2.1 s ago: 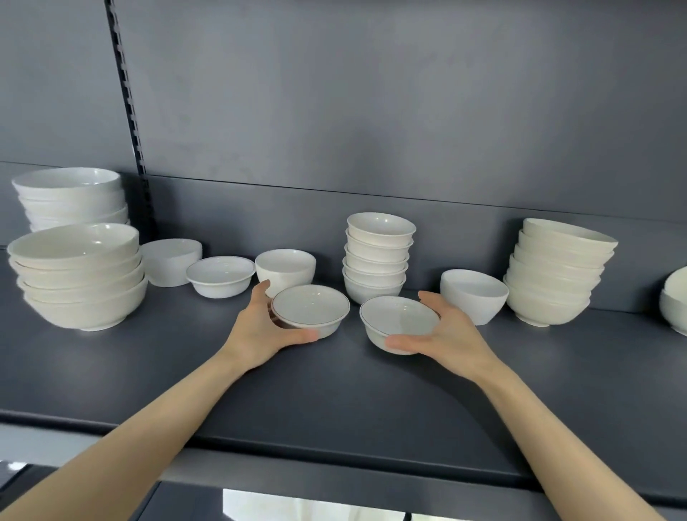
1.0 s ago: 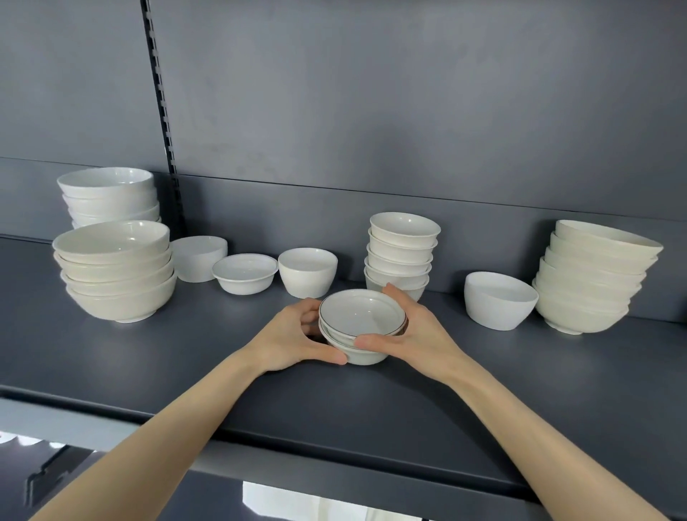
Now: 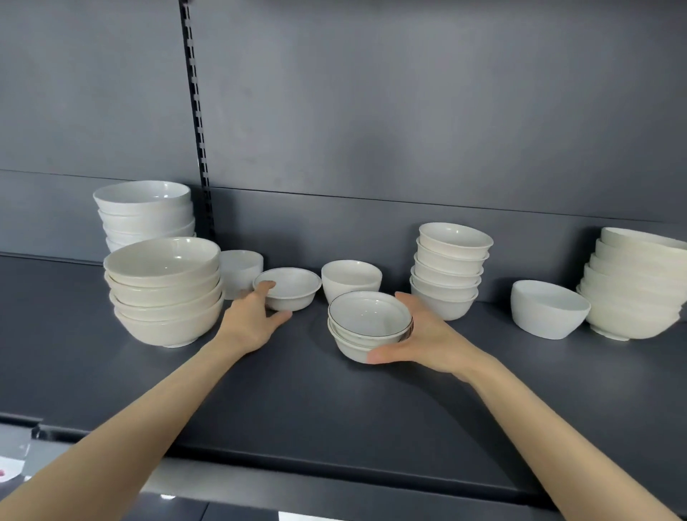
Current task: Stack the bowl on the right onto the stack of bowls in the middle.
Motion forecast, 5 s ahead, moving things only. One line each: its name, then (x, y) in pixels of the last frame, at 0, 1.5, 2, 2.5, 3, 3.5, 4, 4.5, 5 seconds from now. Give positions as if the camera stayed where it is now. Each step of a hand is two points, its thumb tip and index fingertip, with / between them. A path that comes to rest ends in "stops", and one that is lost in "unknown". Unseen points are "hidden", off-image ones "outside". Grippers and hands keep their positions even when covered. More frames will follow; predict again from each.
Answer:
shallow white bowl: (367, 345) (368, 349) (367, 349) (366, 349) (366, 351) (495, 373) outside outside outside
shallow white bowl: (369, 320) (370, 335) (369, 336) (368, 335) (368, 335) (497, 355) outside outside outside
shallow white bowl: (288, 288) (369, 302) (367, 304) (368, 306) (370, 307) (514, 323) outside outside outside
left hand: (288, 311)/(272, 284) (348, 319)/(347, 309) (350, 317)/(353, 298) (346, 346)/(347, 309) (347, 345)/(353, 313) (484, 368)/(484, 328) outside outside outside
right hand: (363, 359)/(372, 313) (370, 355)/(363, 296) (361, 355)/(365, 294) (373, 359)/(368, 309) (387, 356)/(390, 322) (539, 387)/(527, 340) outside outside outside

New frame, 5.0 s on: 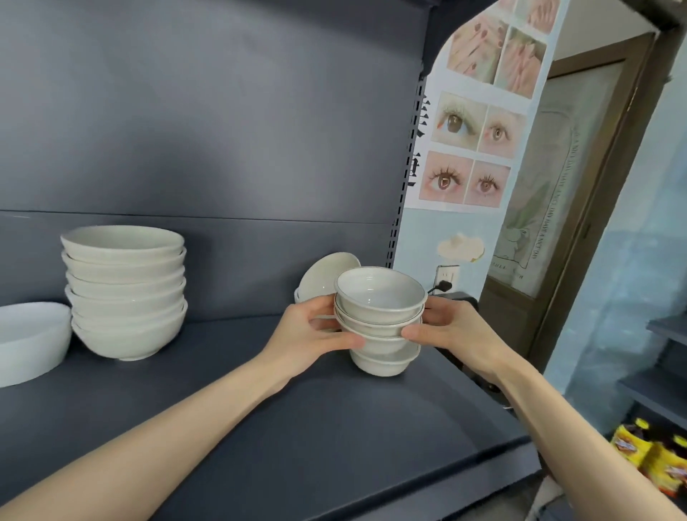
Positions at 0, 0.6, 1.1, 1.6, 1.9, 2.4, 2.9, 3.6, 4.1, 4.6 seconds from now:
shallow white bowl: (378, 337) (387, 349) (322, 365) (238, 353) (237, 349) (245, 332) stops
shallow white bowl: (379, 321) (388, 335) (322, 349) (237, 339) (235, 334) (243, 318) stops
shallow white bowl: (380, 294) (388, 310) (320, 321) (235, 311) (233, 307) (242, 293) stops
shallow white bowl: (383, 361) (383, 361) (323, 381) (239, 371) (239, 366) (247, 347) stops
glossy cream bowl: (326, 276) (326, 276) (326, 276) (326, 276) (326, 276) (326, 276) (326, 276) (331, 282) (330, 289) (342, 290)
glossy cream bowl: (306, 300) (306, 300) (306, 300) (306, 300) (306, 300) (306, 300) (306, 300) (330, 317) (334, 314) (347, 318)
left hand: (360, 341)/(359, 303) (385, 352)/(373, 318) (308, 373)/(303, 328) (193, 356)/(189, 339) (232, 367)/(219, 323) (238, 331)/(230, 304) (228, 324)/(215, 300) (344, 333)/(302, 298) (358, 318)/(304, 288) (360, 327)/(318, 293)
right hand: (399, 331)/(393, 303) (412, 341)/(403, 316) (345, 360)/(343, 326) (258, 326)/(272, 315) (256, 310)/(256, 287) (260, 296)/(267, 288) (262, 295)/(270, 289) (341, 300)/(345, 254) (351, 295)/(358, 284) (369, 301)/(373, 290)

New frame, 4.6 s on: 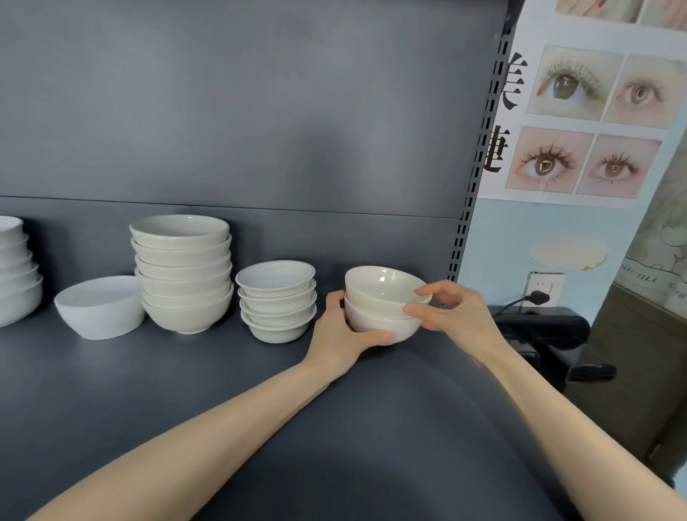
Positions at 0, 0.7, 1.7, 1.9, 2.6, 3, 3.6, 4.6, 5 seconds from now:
glossy cream bowl: (386, 291) (256, 289) outside outside outside outside outside outside outside
glossy cream bowl: (383, 324) (259, 335) outside outside outside outside outside outside outside
left hand: (390, 337)/(352, 293) (242, 363)/(194, 298) outside outside outside outside outside outside outside
right hand: (404, 309)/(412, 296) (258, 318)/(276, 291) outside outside outside outside outside outside outside

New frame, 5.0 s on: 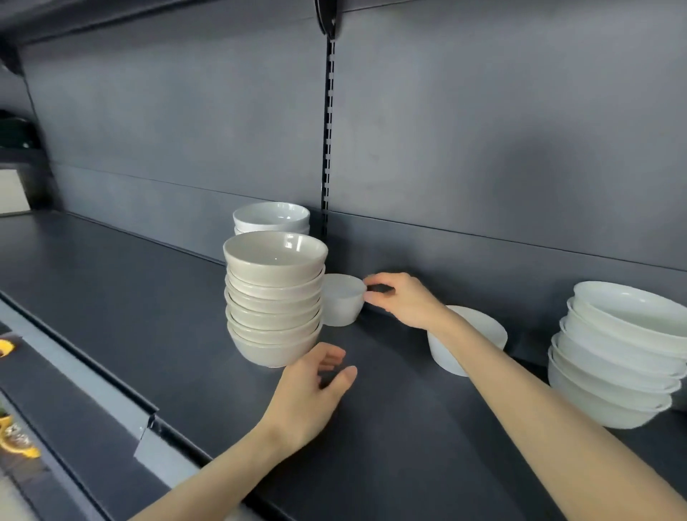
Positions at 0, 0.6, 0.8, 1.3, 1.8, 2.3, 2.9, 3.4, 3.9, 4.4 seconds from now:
small deep white bowl: (342, 299) (355, 324) (364, 346) (405, 364) (472, 300) (465, 329) (475, 370) (615, 431) outside outside
small deep white bowl: (469, 338) (469, 338) (469, 338) (469, 338) (457, 348) (461, 384) (464, 416) (584, 489) outside outside
left hand: (354, 365)/(351, 354) (353, 379)/(328, 340) (363, 390)/(341, 345) (405, 405)/(387, 337) (466, 369)/(442, 313) (450, 398)/(444, 342) (447, 440)/(448, 365) outside/(551, 413) outside outside
right hand: (364, 291)/(361, 279) (367, 326)/(375, 326) (378, 352)/(392, 351) (427, 388)/(442, 377) (483, 323)/(500, 317) (478, 351)/(492, 339) (491, 404)/(525, 356) (673, 487)/(673, 444) outside outside

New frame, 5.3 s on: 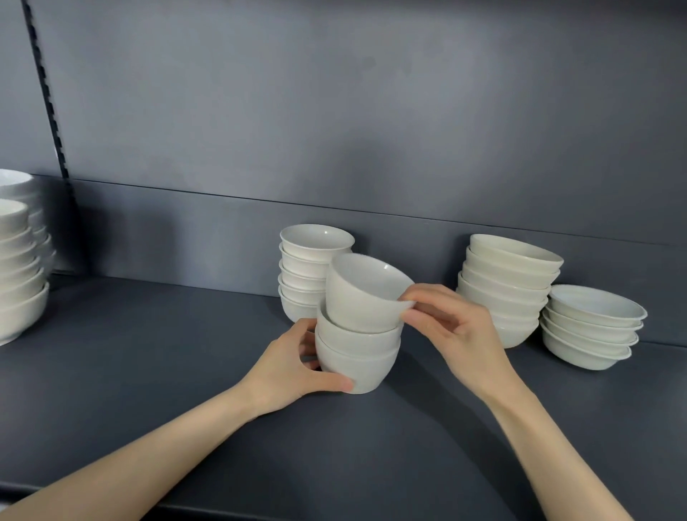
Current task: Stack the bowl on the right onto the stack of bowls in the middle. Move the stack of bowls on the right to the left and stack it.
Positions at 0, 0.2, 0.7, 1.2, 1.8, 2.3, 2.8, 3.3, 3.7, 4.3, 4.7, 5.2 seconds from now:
small deep white bowl: (359, 337) (359, 339) (359, 341) (360, 340) (362, 333) (369, 328) stops
small deep white bowl: (356, 371) (357, 371) (357, 371) (358, 371) (359, 366) (366, 358) stops
stack of white bowls: (19, 189) (19, 189) (19, 189) (19, 189) (19, 189) (19, 189) (19, 189) (19, 189) (19, 189) (19, 189) (27, 242) outside
left hand: (353, 387)/(336, 328) (352, 387)/(336, 328) (352, 388)/(337, 322) (350, 387)/(338, 319) (353, 383)/(346, 317) (211, 330)/(217, 290) outside outside outside outside outside outside
right hand: (404, 311)/(396, 306) (397, 317)/(386, 307) (381, 335)/(399, 273) (385, 329)/(401, 276) (382, 325)/(396, 276) (315, 300)/(334, 266) outside outside outside outside outside outside

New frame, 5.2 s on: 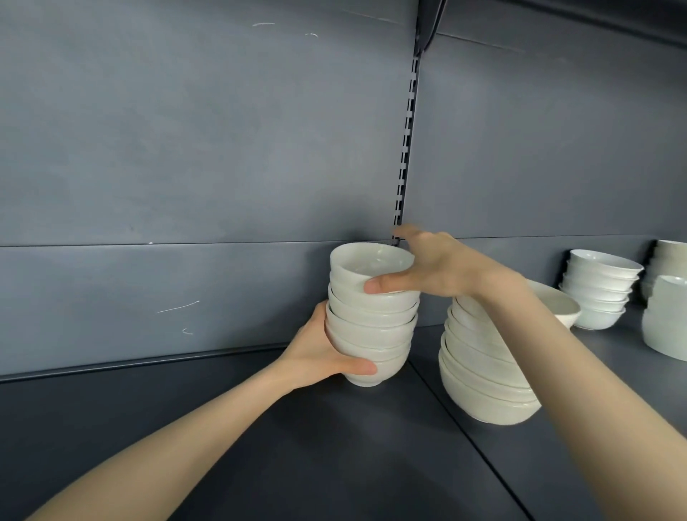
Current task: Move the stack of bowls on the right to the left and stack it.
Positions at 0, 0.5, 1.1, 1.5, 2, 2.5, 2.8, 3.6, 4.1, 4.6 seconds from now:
stack of white bowls: (371, 314) (337, 327) (337, 327) (338, 330) (285, 413) hidden hidden hidden outside outside
left hand: (375, 368)/(355, 307) (336, 394)/(316, 321) (339, 399)/(313, 313) (335, 401)/(311, 321) outside/(248, 419) unknown
right hand: (363, 283)/(387, 234) (323, 299)/(394, 240) (349, 315)/(360, 282) (353, 316)/(356, 291) (333, 410)/(305, 335) unknown

